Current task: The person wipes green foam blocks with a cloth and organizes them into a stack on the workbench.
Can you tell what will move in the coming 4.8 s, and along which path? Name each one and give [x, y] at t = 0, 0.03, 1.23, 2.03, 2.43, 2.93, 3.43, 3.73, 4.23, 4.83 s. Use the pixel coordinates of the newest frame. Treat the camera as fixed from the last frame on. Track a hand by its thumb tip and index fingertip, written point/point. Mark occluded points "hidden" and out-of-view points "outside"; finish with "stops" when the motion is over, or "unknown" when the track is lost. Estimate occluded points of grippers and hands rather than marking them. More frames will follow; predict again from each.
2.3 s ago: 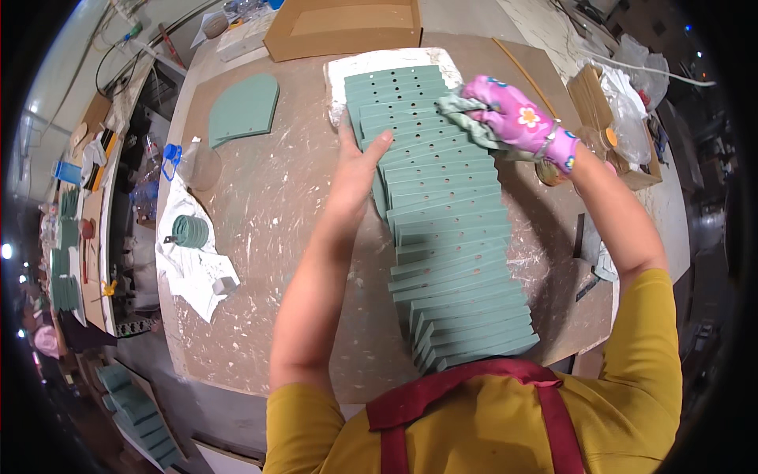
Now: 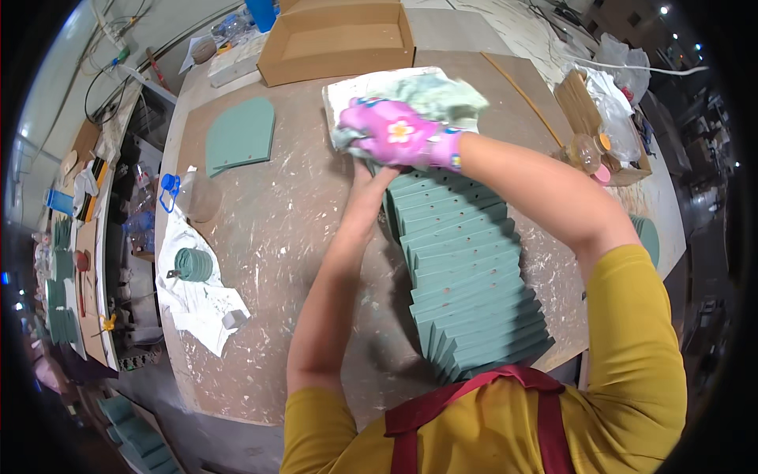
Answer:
stack of green foam blocks: [459, 246] [459, 246] [452, 245] [453, 224] [447, 222] [447, 229] [447, 228] [455, 223] [454, 221] [448, 221]
pale green wiping cloth: [420, 101] [425, 100] [416, 98] [499, 125] [508, 136] [404, 110] [413, 103] [396, 111] [417, 95] [468, 106]
right hand: [363, 139]/[360, 129] [349, 143]/[343, 129] [368, 127]/[358, 119] [486, 97]/[473, 84] [501, 123]/[494, 110] [378, 120]/[366, 106] [392, 114]/[379, 105] [377, 103]/[361, 90] [388, 80]/[376, 74] [448, 89]/[437, 77]

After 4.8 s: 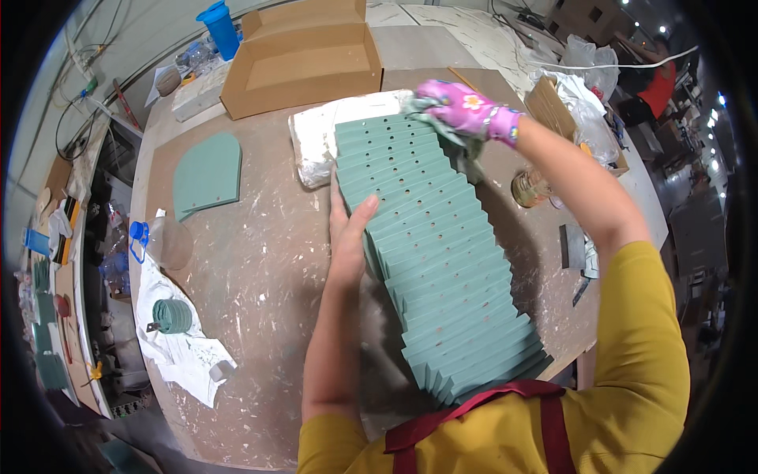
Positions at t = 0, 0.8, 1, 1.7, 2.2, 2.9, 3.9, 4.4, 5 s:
stack of green foam blocks: [435, 251] [429, 259] [420, 264] [456, 301] [474, 323] [457, 332] [476, 338] [490, 342] [462, 342]
pale green wiping cloth: [448, 128] [472, 162] [490, 165] stops
left hand: [373, 195]/[345, 162] [364, 194]/[336, 166] [347, 190]/[332, 169] [355, 239]/[383, 219] [381, 250]/[399, 227] [354, 272]/[371, 248] [387, 347]/[360, 300] [522, 431]/[533, 373] [497, 438]/[501, 382]
right hand: [425, 111]/[413, 99] [472, 132]/[470, 112] [467, 131]/[470, 121] [489, 184]/[462, 189] [507, 196]/[474, 178] [482, 188]/[453, 166] unknown

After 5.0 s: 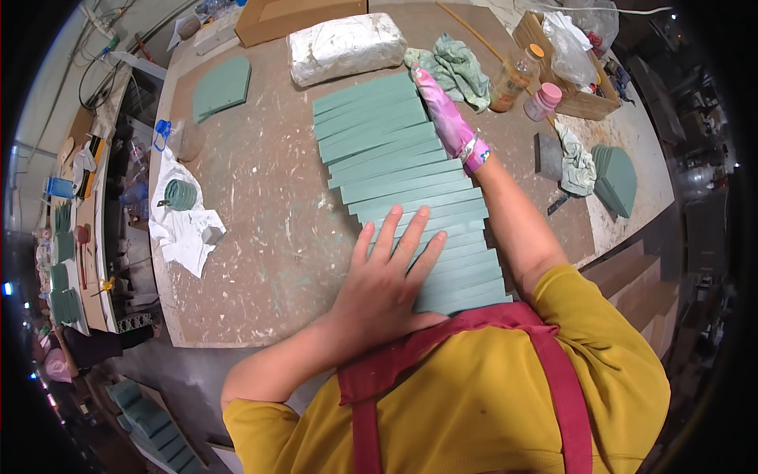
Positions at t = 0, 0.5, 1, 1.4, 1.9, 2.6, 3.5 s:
stack of green foam blocks: [403, 190] [414, 188] [409, 186] [379, 192] [342, 222] [334, 242] [340, 222]
left hand: [441, 312]/[439, 232] [329, 92]/[335, 92] [471, 305]/[492, 249] [428, 314]/[423, 227] [357, 316]/[306, 249] [320, 338]/[289, 271] [342, 324]/[288, 313]
right hand: [417, 67]/[407, 61] [433, 75]/[422, 70] [436, 66]/[432, 56] [397, 71]/[396, 52] [268, 128]/[302, 105] [285, 128]/[306, 108] [300, 96]/[301, 98]

